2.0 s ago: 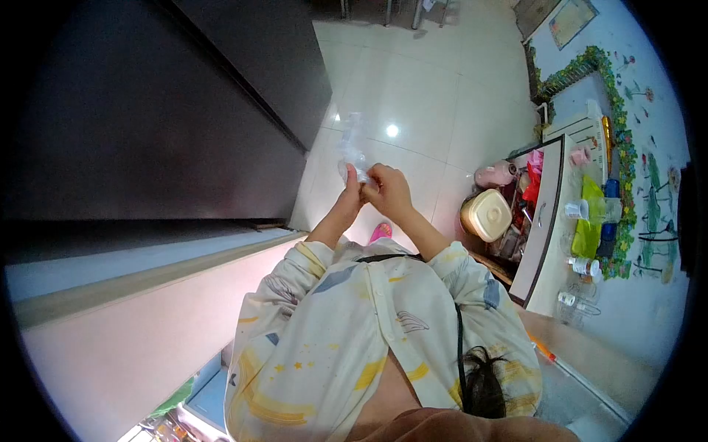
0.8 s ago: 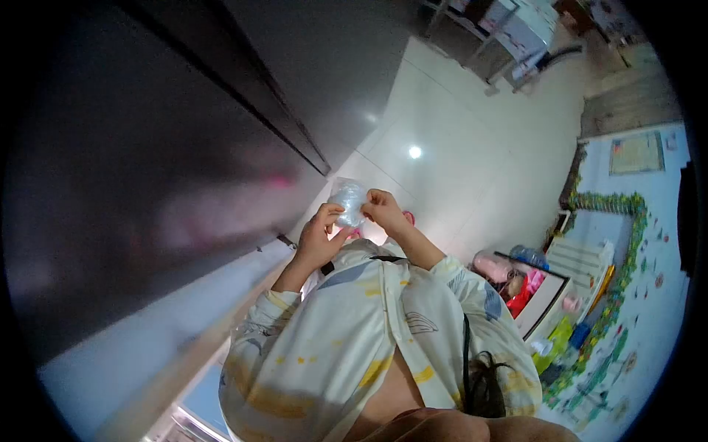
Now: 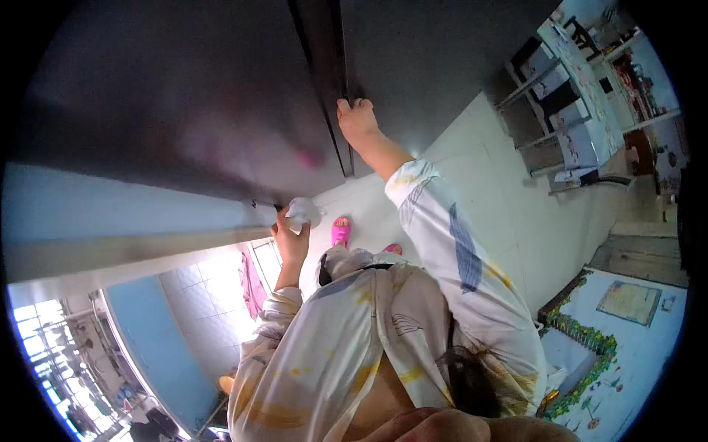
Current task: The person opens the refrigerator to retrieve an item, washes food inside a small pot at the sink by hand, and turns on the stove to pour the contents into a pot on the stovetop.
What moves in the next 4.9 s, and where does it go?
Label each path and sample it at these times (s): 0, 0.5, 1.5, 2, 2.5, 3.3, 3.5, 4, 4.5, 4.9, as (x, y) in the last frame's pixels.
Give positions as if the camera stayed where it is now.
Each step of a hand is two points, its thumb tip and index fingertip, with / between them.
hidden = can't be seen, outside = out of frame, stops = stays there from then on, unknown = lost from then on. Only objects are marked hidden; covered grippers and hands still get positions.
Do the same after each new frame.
small clear plastic bag: (302, 213) (307, 231) (362, 177) (370, 169) (367, 152) (378, 137) hidden hidden hidden hidden
dark refrigerator door with shelves: (426, 61) (442, 26) (532, 163) (522, 188) (472, 166) (472, 166) (472, 166) (472, 166) (547, 148) (560, 108)
left hand: (305, 226)/(287, 210) (297, 238)/(291, 238) (350, 179)/(344, 175) (359, 170)/(358, 165) (358, 158)/(355, 156) (382, 138)/(376, 135) (371, 164)/(368, 159) (319, 227)/(317, 222) (320, 258)/(319, 255) (305, 297)/(307, 295)
right hand: (346, 118)/(346, 109) (352, 130)/(351, 118) (469, 237)/(494, 228) (475, 240)/(485, 245) (381, 144)/(379, 145) (388, 152)/(383, 153) (386, 149)/(387, 155) (374, 139)/(374, 141) (536, 248)/(531, 240) (531, 233)/(526, 223)

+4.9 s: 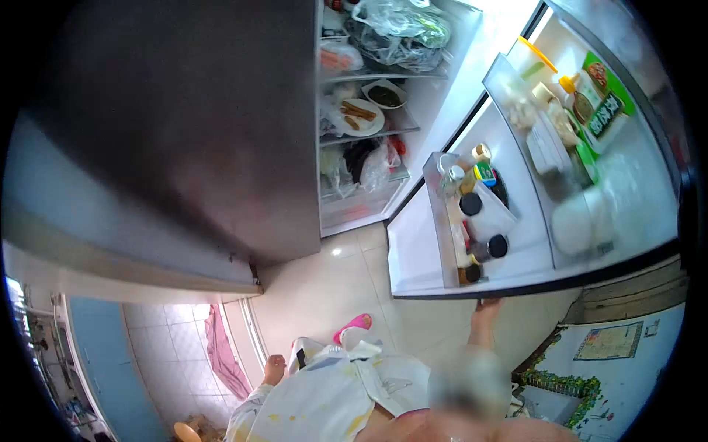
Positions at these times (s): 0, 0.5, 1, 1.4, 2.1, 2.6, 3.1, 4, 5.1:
dark refrigerator door with shelves: (531, 182) (464, 223) (443, 203) (416, 183) hidden hidden hidden hidden hidden
small steel saucepan with green-tipped handle: hidden hidden hidden hidden hidden (45, 304) (45, 304) (45, 304) (54, 355)
left hand: (280, 357)/(282, 355) (256, 410)/(259, 408) (260, 434)/(261, 432) (199, 438)/(199, 431) unknown
right hand: (503, 297)/(497, 288) (429, 293)/(425, 282) (375, 215)/(381, 211) (356, 233)/(364, 225) (176, 365)/(179, 360) (135, 345)/(136, 342) (89, 345)/(90, 342) (52, 336)/(54, 332) (56, 373)/(59, 374)

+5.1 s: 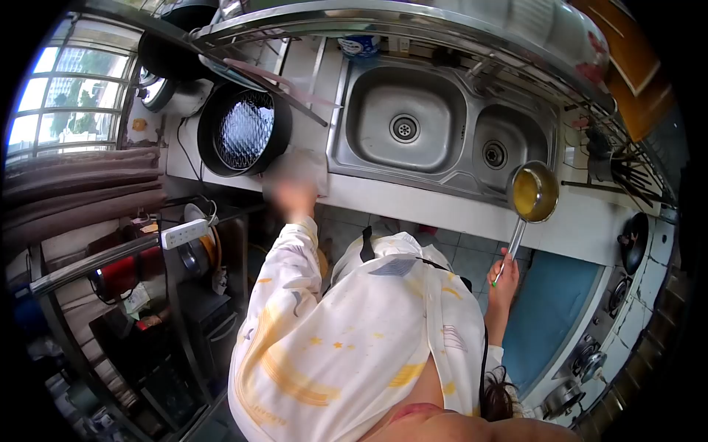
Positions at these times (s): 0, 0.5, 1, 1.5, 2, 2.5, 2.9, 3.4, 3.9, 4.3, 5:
small steel saucepan with green-tipped handle: (533, 192) (510, 165) (498, 147) (460, 134) (421, 109) (451, 98) (448, 99) (441, 102) (440, 114) (442, 111) (444, 118)
metal faucet handle: (483, 81) (483, 81) hidden hidden hidden hidden hidden (493, 101) (487, 93) (492, 97) (483, 86)
left hand: (312, 176)/(293, 175) (297, 188)/(287, 190) (207, 178)/(202, 190) (375, 188)/(382, 191) (429, 156)/(431, 164) (446, 144)/(445, 157) (451, 152)/(443, 158) (446, 155)/(437, 161) (442, 163)/(436, 169) (442, 165)/(435, 169) (436, 177)/(428, 177)
right hand: (509, 256)/(503, 252) (494, 235)/(487, 234) (482, 214)/(474, 214) (466, 201)/(460, 198) (502, 107)/(511, 91) (483, 85)/(488, 71) (482, 91)/(486, 79) (490, 99)/(495, 89) (490, 98)/(492, 89) (501, 93)/(501, 90) (502, 110)/(505, 94)

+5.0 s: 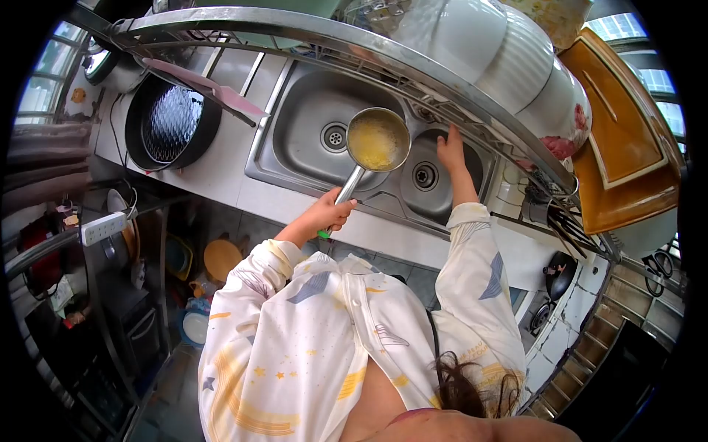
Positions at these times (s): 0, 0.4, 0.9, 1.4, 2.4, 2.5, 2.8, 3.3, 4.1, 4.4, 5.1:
small steel saucepan with green-tipped handle: (378, 139) (380, 151) (375, 158) (378, 164) (375, 165) (375, 165) (373, 162) (373, 160) (358, 153) (347, 151) (319, 140)
left hand: (357, 203)/(349, 202) (352, 218)/(345, 215) (347, 228)/(340, 226) (348, 232)/(340, 229) (345, 231)/(337, 228) (345, 230)/(337, 228) (343, 228)/(337, 224) (343, 226)/(337, 221) (336, 217)/(329, 215) (328, 216)/(320, 214) (309, 200)/(301, 205)
right hand: (443, 138)/(451, 122) (373, 158)/(362, 146) (368, 160)/(364, 153) (375, 175)/(372, 168) (368, 167)/(368, 160) (368, 175)/(368, 170) (369, 168)/(371, 161) (369, 174)/(368, 170) (415, 168)/(412, 160) (428, 189)/(427, 183) (442, 202)/(443, 195)

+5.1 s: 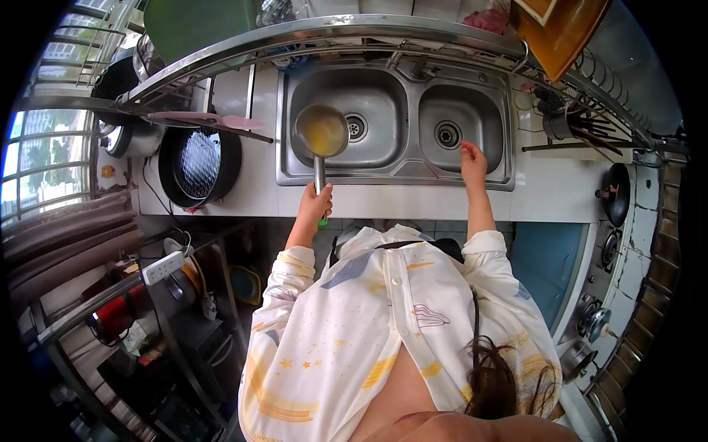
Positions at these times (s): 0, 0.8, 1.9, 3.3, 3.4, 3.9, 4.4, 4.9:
small steel saucepan with green-tipped handle: (322, 130) (316, 126) (319, 116) (318, 110) (318, 109) stops
left hand: (332, 185)/(326, 192) (328, 176)/(322, 181) (328, 163)/(321, 170) (326, 162)/(314, 167) stops
right hand: (463, 149)/(461, 143) (467, 152)/(465, 144) (466, 149)/(465, 143) (464, 149)/(461, 141) (463, 148)/(460, 141) (455, 138)/(452, 133) (453, 138)/(451, 132) (451, 130)/(449, 124)

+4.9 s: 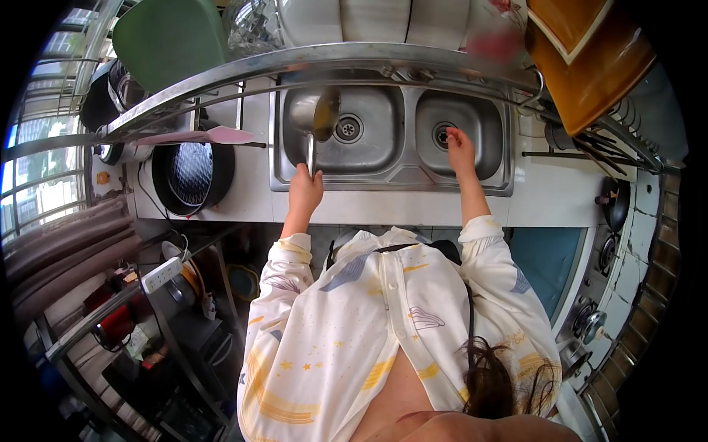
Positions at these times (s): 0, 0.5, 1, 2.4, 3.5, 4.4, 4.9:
small steel saucepan with green-tipped handle: (314, 114) (330, 106) (362, 100) (365, 114) (366, 126) (379, 142) (382, 144)
left hand: (319, 173)/(307, 175) (339, 165)/(335, 172) (364, 164)/(361, 170) (367, 170)/(367, 175) (358, 190)/(354, 194) (358, 220)/(354, 219) (362, 219)/(358, 217)
right hand: (449, 136)/(447, 130) (435, 80)/(436, 76) (427, 80)/(429, 75) (438, 88)/(437, 83) (410, 96)/(405, 89) (374, 154)/(369, 151) (391, 143)/(393, 136)

